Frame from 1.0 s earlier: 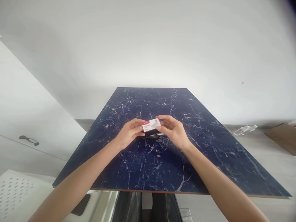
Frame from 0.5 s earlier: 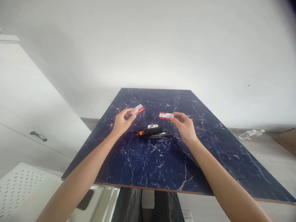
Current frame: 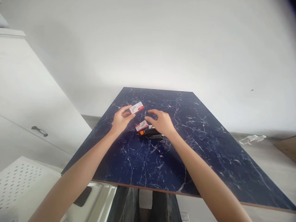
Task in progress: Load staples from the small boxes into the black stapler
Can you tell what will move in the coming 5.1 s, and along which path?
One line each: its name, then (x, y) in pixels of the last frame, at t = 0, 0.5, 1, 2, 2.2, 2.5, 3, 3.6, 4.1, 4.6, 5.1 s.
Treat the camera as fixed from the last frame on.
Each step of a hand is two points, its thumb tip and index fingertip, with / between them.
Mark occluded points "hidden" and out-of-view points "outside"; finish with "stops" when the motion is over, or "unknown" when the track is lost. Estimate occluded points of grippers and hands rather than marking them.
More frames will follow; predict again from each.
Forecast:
red and white staple box: (137, 108) (151, 123) (145, 118) (142, 120) (144, 122) (146, 120) (143, 117) (150, 120) stops
left hand: (136, 115)/(133, 107) (146, 123)/(148, 118) (142, 117)/(140, 113) (136, 114)/(136, 112) (140, 117)/(140, 115) (139, 116)/(138, 115) (137, 114)/(135, 114) (143, 120)/(140, 119) (144, 123)/(143, 120) stops
right hand: (147, 117)/(148, 113) (156, 123)/(154, 115) (161, 120)/(158, 119) (152, 127)/(148, 126) (154, 127)/(149, 128) (161, 123)/(156, 123) (170, 121)/(171, 113) (161, 118)/(160, 119) (159, 119)/(160, 120) (160, 118)/(160, 120) (158, 120)/(155, 117)

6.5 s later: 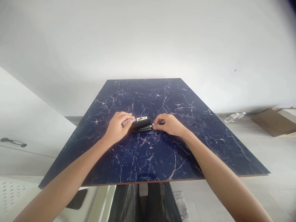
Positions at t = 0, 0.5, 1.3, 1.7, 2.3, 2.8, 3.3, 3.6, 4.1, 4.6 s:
red and white staple box: (129, 121) (128, 122) (126, 117) (126, 117) (129, 122) (132, 128) (134, 134) (136, 135) stops
small white printed box: (142, 118) (142, 118) (142, 118) (142, 118) (142, 118) (142, 118) (142, 118) (142, 118) (136, 117) (136, 122)
left hand: (132, 121)/(134, 120) (132, 121)/(134, 120) (135, 132)/(139, 120) (140, 127)/(141, 118) (131, 130)/(132, 123) (132, 136)/(132, 130) (135, 143)/(136, 131) (137, 146)/(139, 131) (134, 121)/(139, 118) (136, 150)/(141, 119)
right hand: (154, 127)/(155, 126) (153, 127)/(155, 125) (149, 152)/(152, 145) (153, 130)/(154, 131) (152, 128)/(155, 129) (152, 128)/(154, 129) (149, 130)/(151, 129) (150, 130)/(150, 130) (151, 129)/(149, 130) (150, 128)/(148, 128)

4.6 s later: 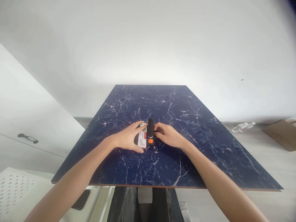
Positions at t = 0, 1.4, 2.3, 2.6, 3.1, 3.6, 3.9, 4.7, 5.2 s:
red and white staple box: (142, 139) (205, 114) (204, 118) (204, 118) (204, 118) (204, 118) (196, 119) (176, 120) (145, 120)
red and white staple box: hidden hidden (205, 123) (205, 123) (205, 123) (205, 123) (197, 123) (176, 125) hidden
black stapler with orange button: (151, 132) (212, 109) (212, 114) (212, 114) (212, 114) (212, 114) (208, 109) (182, 113) (135, 112)
small white printed box: (143, 126) (204, 107) (199, 111) (199, 111) (199, 111) (199, 111) (200, 111) (172, 112) (129, 111)
left hand: (143, 152)/(148, 123) (209, 116)/(207, 104) (159, 141)/(163, 140) (158, 136)/(162, 128) (158, 137)/(161, 130) (157, 132)/(159, 128) (150, 124)/(152, 124) (151, 124)/(153, 121) (129, 114)/(132, 110)
right hand: (157, 133)/(155, 132) (216, 108)/(226, 101) (152, 146)/(149, 125) (155, 142)/(150, 126) (160, 137)/(153, 129) (168, 129)/(164, 126) (205, 109)/(206, 103) (180, 118)/(182, 110) (132, 117)/(135, 110)

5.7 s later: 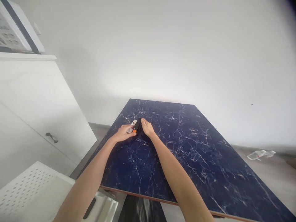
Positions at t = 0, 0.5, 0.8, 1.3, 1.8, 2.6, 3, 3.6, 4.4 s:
red and white staple box: (130, 130) (128, 128) (127, 126) (126, 123) (132, 124) (141, 130) (139, 124) (141, 126) (143, 129)
black stapler with orange button: (137, 126) (140, 125) (140, 126) (141, 126) (142, 126) (149, 128) stops
left hand: (135, 133)/(135, 126) (134, 129)/(135, 126) (129, 126)/(132, 123) (128, 125)/(128, 119) (135, 128)/(134, 120) (142, 133)/(142, 121) (136, 126)/(136, 120) (136, 127)/(136, 123) (139, 129)/(138, 125)
right hand: (143, 118)/(140, 119) (149, 121)/(146, 120) (153, 127)/(149, 125) (150, 130)/(150, 128) (148, 134)/(146, 128) (144, 130)/(142, 130) (152, 129)/(152, 125) (152, 127)/(152, 125) (149, 127)/(149, 126)

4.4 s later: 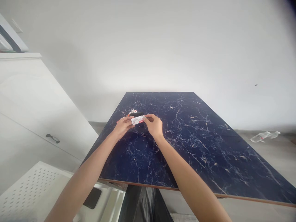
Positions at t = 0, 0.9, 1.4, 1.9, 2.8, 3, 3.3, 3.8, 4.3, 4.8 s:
red and white staple box: (138, 120) (139, 119) (119, 114) (117, 112) (123, 118) stops
left hand: (135, 121)/(134, 118) (134, 120)/(135, 117) (119, 115)/(117, 112) (116, 114)/(114, 113) (134, 121)/(134, 119) (157, 136)/(163, 130) (168, 144)/(174, 132) (165, 142)/(172, 136) (139, 119)/(138, 112) (124, 121)/(124, 118)
right hand: (145, 118)/(145, 117) (146, 116)/(144, 115) (145, 120)/(143, 119) (146, 122)/(144, 121) (148, 128)/(147, 121) (153, 136)/(151, 122) (152, 142)/(149, 132) (153, 137)/(150, 132) (158, 127)/(156, 120) (159, 130)/(156, 124)

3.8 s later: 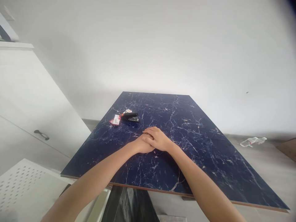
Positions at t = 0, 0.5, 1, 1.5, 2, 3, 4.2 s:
red and white staple box: (116, 120) (116, 119) (117, 118) (119, 118) (127, 127) (142, 143) (143, 143)
red and white staple box: (113, 123) hidden hidden hidden hidden hidden (136, 130)
black stapler with orange button: (130, 117) (130, 117) (130, 117) (130, 117) (133, 117) (152, 133) (151, 131)
small white printed box: (128, 111) (128, 111) (128, 111) (128, 111) (129, 111) (146, 121) (153, 125)
left hand: (157, 144)/(164, 137) (133, 119)/(132, 112) (117, 120)/(117, 118) (122, 122)/(120, 114) (130, 118)/(128, 110) (148, 129)/(146, 123) (141, 133)/(139, 127)
right hand: (145, 138)/(142, 133) (151, 129)/(149, 121) (152, 131)/(150, 125) (152, 133)/(150, 127) (151, 132)/(148, 128) (162, 126)/(158, 123) (167, 129)/(171, 128)

